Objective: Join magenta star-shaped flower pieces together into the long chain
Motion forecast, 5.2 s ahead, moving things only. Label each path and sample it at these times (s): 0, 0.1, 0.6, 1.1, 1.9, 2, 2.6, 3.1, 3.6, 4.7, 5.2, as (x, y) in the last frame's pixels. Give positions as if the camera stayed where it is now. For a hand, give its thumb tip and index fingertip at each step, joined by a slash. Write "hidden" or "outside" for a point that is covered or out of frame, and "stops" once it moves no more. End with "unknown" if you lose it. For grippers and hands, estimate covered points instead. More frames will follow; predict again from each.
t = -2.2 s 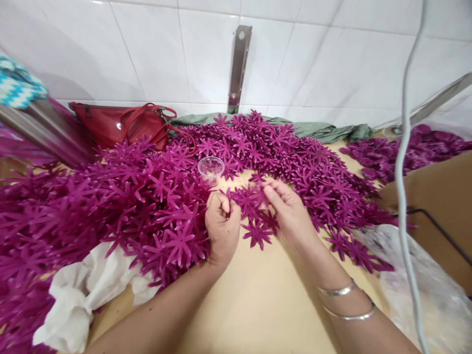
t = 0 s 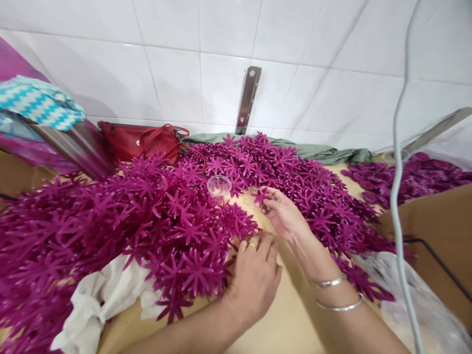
magenta flower piece stack: hidden hidden (245, 210) (247, 215) (246, 211) (246, 212) (243, 214) (246, 213) (249, 216) stops
left hand: (278, 260)/(275, 239) (276, 257)/(274, 238) (248, 219)/(242, 205) (242, 212)/(245, 220) (243, 209)/(244, 218) (242, 209)/(242, 218) (236, 209)/(227, 223) (253, 214)/(243, 202) (253, 214)/(253, 209) (251, 211)/(245, 217) (249, 212)/(253, 217)
right hand: (260, 201)/(260, 189) (261, 201)/(262, 190) (254, 207)/(255, 204) (250, 211)/(251, 209) (250, 212)/(251, 210) (255, 208)/(254, 209) (266, 204)/(270, 204) (252, 210)/(254, 207) (254, 211)/(258, 209) (262, 207)/(257, 203) (252, 212)/(251, 208)

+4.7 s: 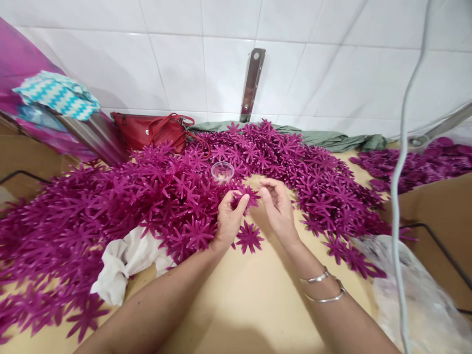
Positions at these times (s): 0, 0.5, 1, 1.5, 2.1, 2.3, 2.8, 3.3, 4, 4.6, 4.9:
right hand: (261, 190)/(257, 186) (253, 195)/(252, 191) unknown

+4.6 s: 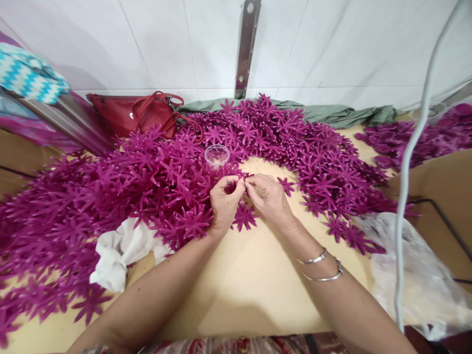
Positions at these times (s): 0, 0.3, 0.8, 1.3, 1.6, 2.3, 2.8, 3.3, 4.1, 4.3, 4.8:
magenta flower piece stack: (243, 185) (244, 185) (244, 184) (243, 182) (243, 180) (238, 179) (240, 180) (240, 180) (251, 185) (283, 213) (298, 265)
small magenta flower piece: hidden hidden hidden (262, 175) (262, 169) (257, 179) stops
small magenta flower piece: hidden hidden hidden hidden hidden hidden hidden (270, 165) (267, 168) (269, 166) (265, 175)
left hand: (244, 179)/(242, 181) (245, 178)/(243, 180) (243, 179)/(244, 180) (238, 174)/(235, 179) (235, 173)/(231, 178) (229, 174)/(226, 179) (232, 174)/(228, 178) (233, 174)/(229, 179) (241, 179)/(240, 182) (269, 206)/(270, 206) (298, 251)/(293, 247)
right hand: (246, 183)/(243, 187) (247, 182)/(243, 186) (247, 181)/(244, 187) (263, 172)/(262, 178) (285, 157)/(269, 164) (262, 172)/(260, 169) (267, 173)/(264, 174) (269, 168)/(277, 154) (270, 168)/(270, 168) (271, 165)/(270, 164) (255, 176)/(260, 179)

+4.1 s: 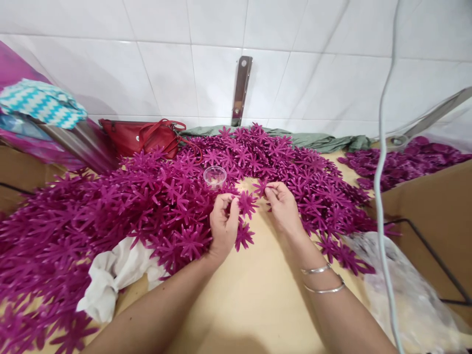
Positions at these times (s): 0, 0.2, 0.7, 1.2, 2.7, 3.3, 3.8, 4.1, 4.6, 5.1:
magenta flower piece stack: (246, 205) (276, 233) (293, 286) (293, 292) (253, 243) (252, 241) (252, 243) (252, 243) (260, 251) (273, 270)
small magenta flower piece: (261, 188) (263, 187) (259, 195) (252, 205) (249, 201) (254, 206) (256, 213) stops
left hand: (237, 199)/(236, 202) (263, 225)/(265, 225) (292, 271)/(287, 267) (294, 278)/(290, 273) (257, 215)/(255, 221) (252, 214)/(252, 225) (251, 216)/(251, 224) (250, 216)/(251, 226) (267, 228)/(267, 237) (282, 274)/(292, 257)
right hand: (264, 189)/(264, 188) (264, 186)/(263, 185) (250, 196)/(255, 198) (248, 195)/(250, 207) (251, 203)/(249, 207) (270, 185)/(267, 187) (254, 206)/(255, 213) (251, 205)/(251, 205) unknown

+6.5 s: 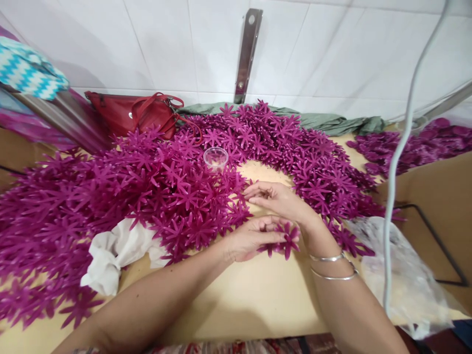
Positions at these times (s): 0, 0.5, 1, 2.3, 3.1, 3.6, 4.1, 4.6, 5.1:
magenta flower piece stack: (284, 239) (262, 203) (261, 199) (241, 218) (228, 222) (223, 222) (227, 218) (226, 217) (223, 217)
left hand: (290, 235)/(290, 227) (267, 203)/(258, 201) (263, 198)/(254, 196) (242, 206)/(236, 213) (226, 213)/(219, 218) (225, 211)/(221, 217) (228, 212)/(223, 211) (223, 210)/(219, 216) (218, 207)/(220, 218)
right hand: (250, 198)/(247, 194) (264, 196)/(266, 196) (267, 185)/(260, 186) (238, 202)/(249, 204) (238, 199)/(237, 190) (220, 226)/(219, 212) (224, 212)/(239, 210) (239, 190)/(245, 195) (223, 210)/(223, 206)

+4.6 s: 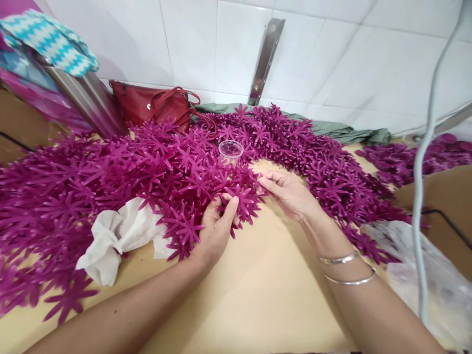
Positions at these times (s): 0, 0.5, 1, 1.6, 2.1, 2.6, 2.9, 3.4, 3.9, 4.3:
left hand: (241, 196)/(234, 205) (236, 192)/(234, 207) (238, 198)/(235, 193) (243, 196)/(240, 198) (242, 195)/(239, 196) (242, 196)/(238, 201) (245, 197)/(241, 201) (243, 198)/(242, 200) (249, 200)/(243, 205) (244, 200)/(240, 190)
right hand: (258, 178)/(261, 187) (242, 195)/(240, 194) (259, 175)/(264, 178) (243, 198)/(245, 194) (252, 179)/(258, 184) (241, 202)/(240, 190) (240, 198)/(249, 203) (258, 171)/(268, 189) (243, 193)/(260, 210) (256, 177)/(253, 185)

